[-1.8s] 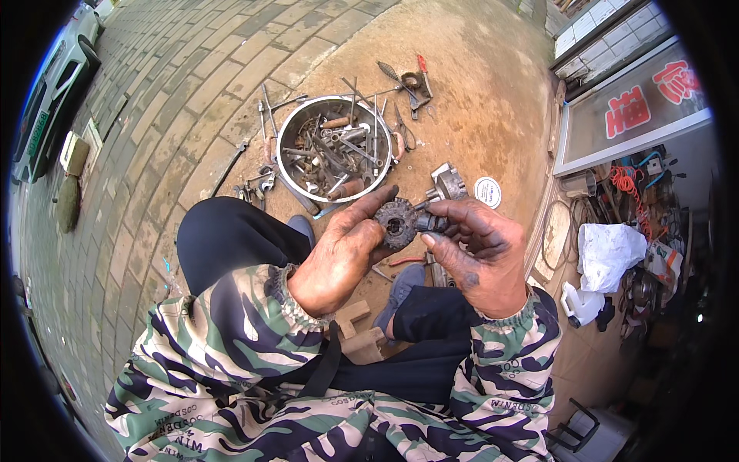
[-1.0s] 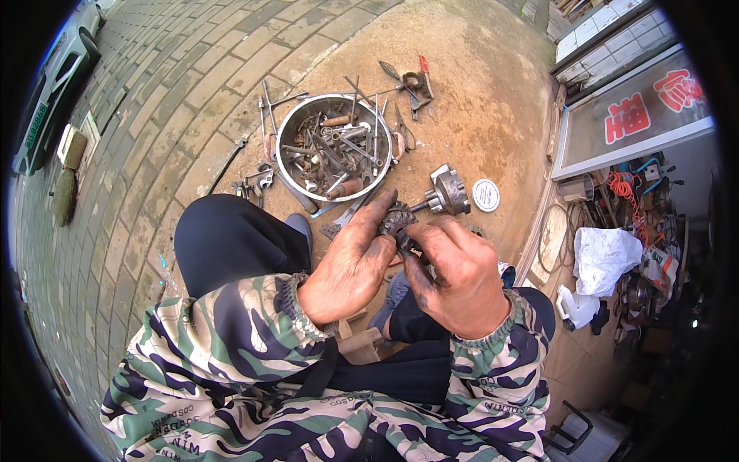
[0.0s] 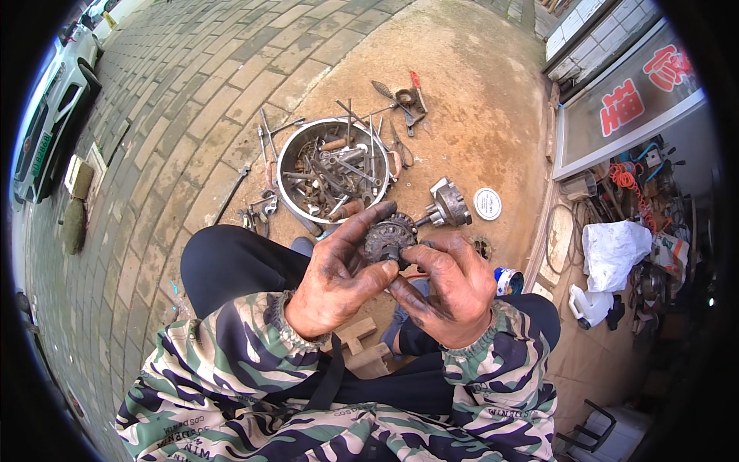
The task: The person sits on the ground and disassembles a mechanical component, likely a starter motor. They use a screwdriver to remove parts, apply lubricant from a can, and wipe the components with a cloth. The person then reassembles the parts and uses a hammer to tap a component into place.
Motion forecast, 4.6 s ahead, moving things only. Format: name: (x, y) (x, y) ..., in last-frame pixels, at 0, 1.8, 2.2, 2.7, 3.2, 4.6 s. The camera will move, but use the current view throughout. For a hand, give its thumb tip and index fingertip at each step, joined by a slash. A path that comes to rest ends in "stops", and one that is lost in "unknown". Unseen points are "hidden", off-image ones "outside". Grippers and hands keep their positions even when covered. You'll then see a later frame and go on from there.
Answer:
small dark bevel gear: (388, 240) (411, 255) (401, 253) (396, 257) (410, 267) (405, 257)
small dark bevel gear: (398, 226) (383, 246) (368, 242) (360, 245) (385, 254) (381, 250)
left hand: (393, 268)/(391, 209) (351, 227)/(391, 218) (338, 219)/(386, 207) (338, 219)/(388, 210) (354, 235)/(403, 228) (353, 231)/(386, 225)
right hand: (397, 280)/(412, 248) (379, 283)/(407, 211) (380, 285)/(405, 215) (381, 285)/(403, 217) (394, 289)/(410, 230) (376, 285)/(393, 209)

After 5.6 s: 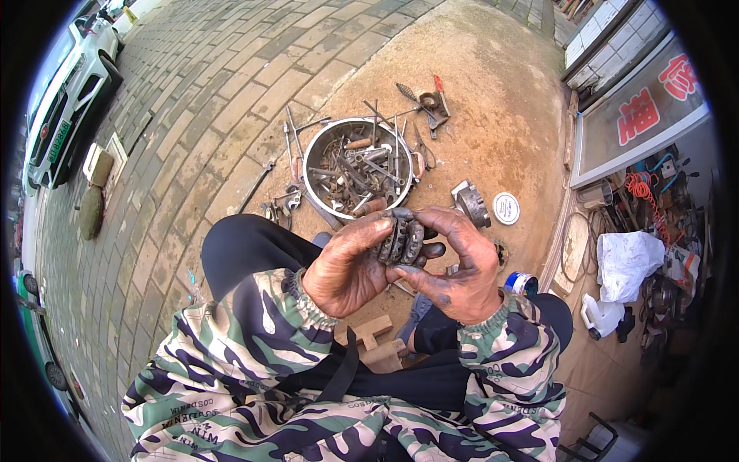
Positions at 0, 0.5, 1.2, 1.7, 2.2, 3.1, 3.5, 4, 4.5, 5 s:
small dark bevel gear: (411, 243) (408, 243) (444, 232) (431, 240) (367, 258) (397, 249) (395, 247) (361, 252) (312, 242) (317, 221)
small dark bevel gear: (391, 239) (392, 240) (418, 227) (403, 233) hidden hidden hidden hidden hidden hidden
short dark metal shaft: hidden hidden hidden hidden hidden hidden hidden hidden (513, 268) (491, 266)
left hand: (377, 214)/(414, 210) (386, 219)/(415, 215) (377, 212)/(426, 207) (376, 219)/(413, 215) (341, 223)/(376, 233) (388, 238)/(395, 227) (386, 241)/(398, 231) (358, 239)/(365, 224) (307, 228)/(310, 217) (318, 215)/(321, 227)
right hand: (404, 270)/(420, 217) (400, 272)/(411, 214) (424, 258)/(428, 203) (413, 265)/(416, 212) (376, 292)/(390, 232) (400, 275)/(413, 222) (404, 277)/(412, 226) (480, 252)/(506, 191) (508, 269)/(512, 265) (487, 267)/(492, 263)

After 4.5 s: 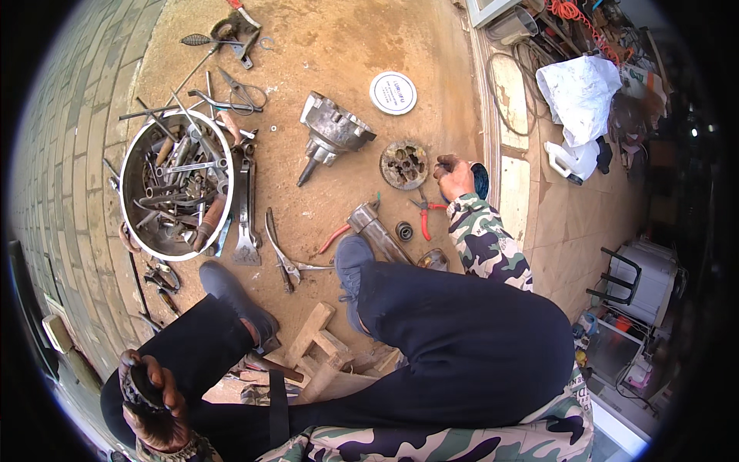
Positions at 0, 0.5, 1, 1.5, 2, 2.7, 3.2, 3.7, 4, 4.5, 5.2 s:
small dark bevel gear: (146, 387) (140, 340) (142, 342) (138, 346) (136, 357) (142, 360) (144, 360) (144, 359) (146, 358) stops
short dark metal shaft: (443, 165) (413, 176) (428, 173) (427, 175) (427, 176) hidden hidden hidden hidden hidden hidden
large greasy gear with holes: (404, 164) (404, 164) (404, 164) (407, 171) (396, 169) (375, 189) (376, 191) (377, 191) (391, 172) (405, 175) (417, 156)
left hand: (126, 395)/(130, 350) (135, 334)/(145, 351) (139, 339)/(149, 347) (135, 350)/(146, 349) (134, 349)/(144, 342) (135, 359)/(142, 351) (137, 358)/(142, 349) (137, 357)/(140, 347) (137, 355)/(140, 346) (138, 350)/(140, 340) (140, 346)/(140, 336)
right hand: (438, 170)/(440, 160) (408, 179)/(412, 170) (420, 174)/(427, 163) (423, 170)/(430, 165) (411, 181)/(422, 170) (393, 211)/(388, 196) (393, 218)/(390, 196) (395, 216)/(392, 192) (406, 186)/(411, 177) (421, 181)/(419, 184) (413, 176)/(424, 159)

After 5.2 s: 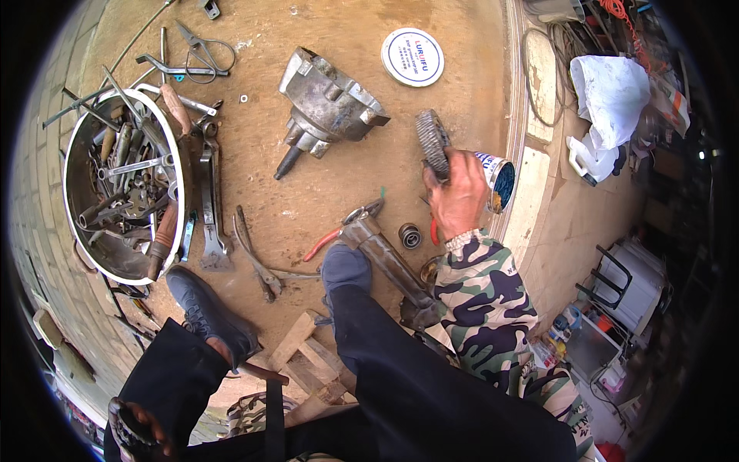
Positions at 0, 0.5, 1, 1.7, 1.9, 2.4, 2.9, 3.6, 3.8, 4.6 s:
small dark bevel gear: (134, 424) (135, 425) (137, 426) (139, 426) (136, 422) (138, 421) (154, 412) (266, 255) (289, 228) (289, 228)
small dark bevel gear: hidden hidden hidden hidden hidden hidden hidden (252, 260) (261, 239) hidden
short dark metal shaft: hidden (429, 197) (426, 196) (423, 195) (422, 194) (419, 179) hidden hidden hidden hidden
large greasy gear with holes: (433, 144) (393, 164) (393, 164) (393, 164) (393, 164) (393, 164) (389, 164) (391, 160) (414, 166) (186, 361)
left hand: (123, 411)/(118, 392) (122, 406)/(116, 386) (120, 408)/(112, 386) (121, 409)/(112, 384) (120, 409)/(110, 383) (121, 410)/(111, 381) (137, 422)/(126, 381) (270, 259)/(259, 243) (270, 248)/(252, 225) (77, 362)/(161, 289)
right hand: (427, 172)/(444, 152) (417, 198)/(425, 170) (404, 211)/(402, 175) (414, 203)/(417, 165) (422, 198)/(424, 161) (417, 186)/(419, 156) (382, 198)/(418, 145) (379, 186)/(412, 125) (402, 181)/(426, 132) outside

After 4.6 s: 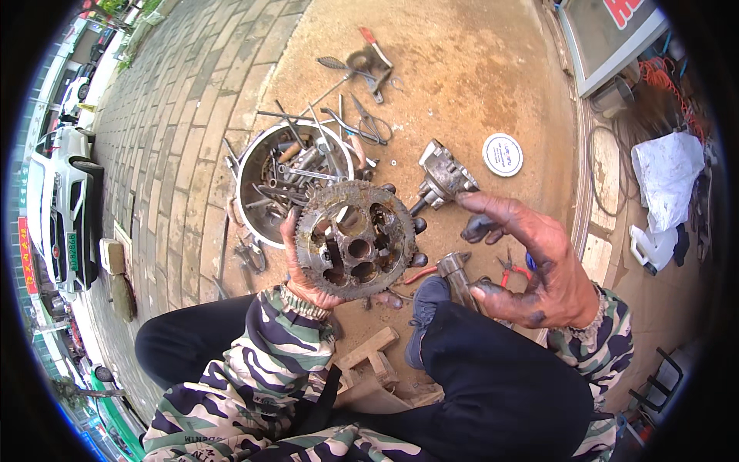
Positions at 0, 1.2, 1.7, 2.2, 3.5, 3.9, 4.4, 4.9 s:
large greasy gear with holes: (356, 239) (262, 354) (288, 347) (266, 348) (217, 315) (87, 287) (97, 282) (95, 297)
left hand: (284, 210)/(373, 197) (276, 402)/(156, 310) (242, 354)/(265, 304) (236, 356)/(235, 308) (179, 329)/(196, 296) (87, 309)/(92, 274) (98, 298)/(104, 268) (99, 310)/(106, 279)
right hand: (477, 298)/(465, 204) (305, 391)/(301, 330) (308, 399)/(308, 328) (315, 404)/(256, 364) (392, 344)/(408, 298) (504, 230)/(520, 198) (535, 219)/(543, 193) (383, 296)/(388, 288)

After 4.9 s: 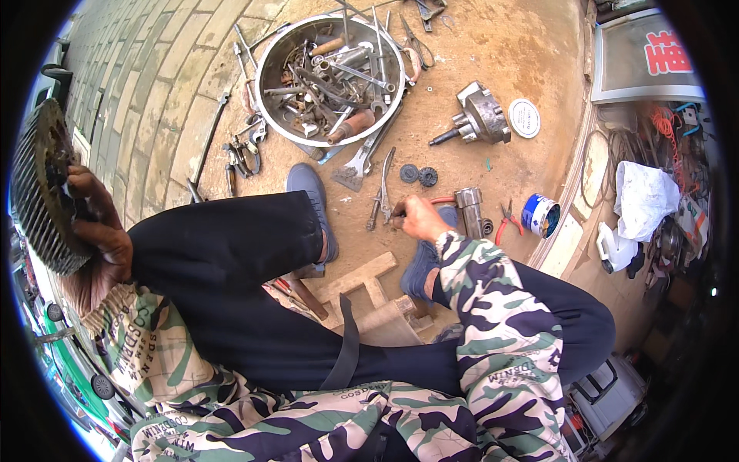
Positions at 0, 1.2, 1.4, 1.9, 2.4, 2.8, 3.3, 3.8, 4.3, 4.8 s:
large greasy gear with holes: (51, 187) (125, 185) (169, 165) (251, 145) (304, 194) (312, 196) (313, 209) (312, 227) (309, 221) (299, 219)
dark-handled screwdriver: (375, 208) (384, 211) (416, 181) (563, 190) (514, 230) (496, 235) (468, 237) (414, 234) (405, 225) (407, 221)
long curved metal pliers: (386, 201) (400, 182) stops
left hand: (54, 208)/(73, 155) (73, 237)/(84, 183) (112, 173)/(135, 125) (206, 137)/(224, 100) (246, 143)/(280, 140) (257, 150)/(285, 145) (270, 163)/(291, 160) (312, 208)/(291, 180) (315, 201)/(284, 182) (292, 188)/(266, 186)
right hand: (396, 221)/(399, 213) (381, 222)/(387, 222) (424, 193)/(435, 197) (590, 249)/(600, 212) (572, 265)/(573, 222) (551, 267)/(547, 230) (517, 275)/(516, 231) (475, 272)/(473, 231) (469, 267)/(466, 226) (460, 255)/(460, 245)

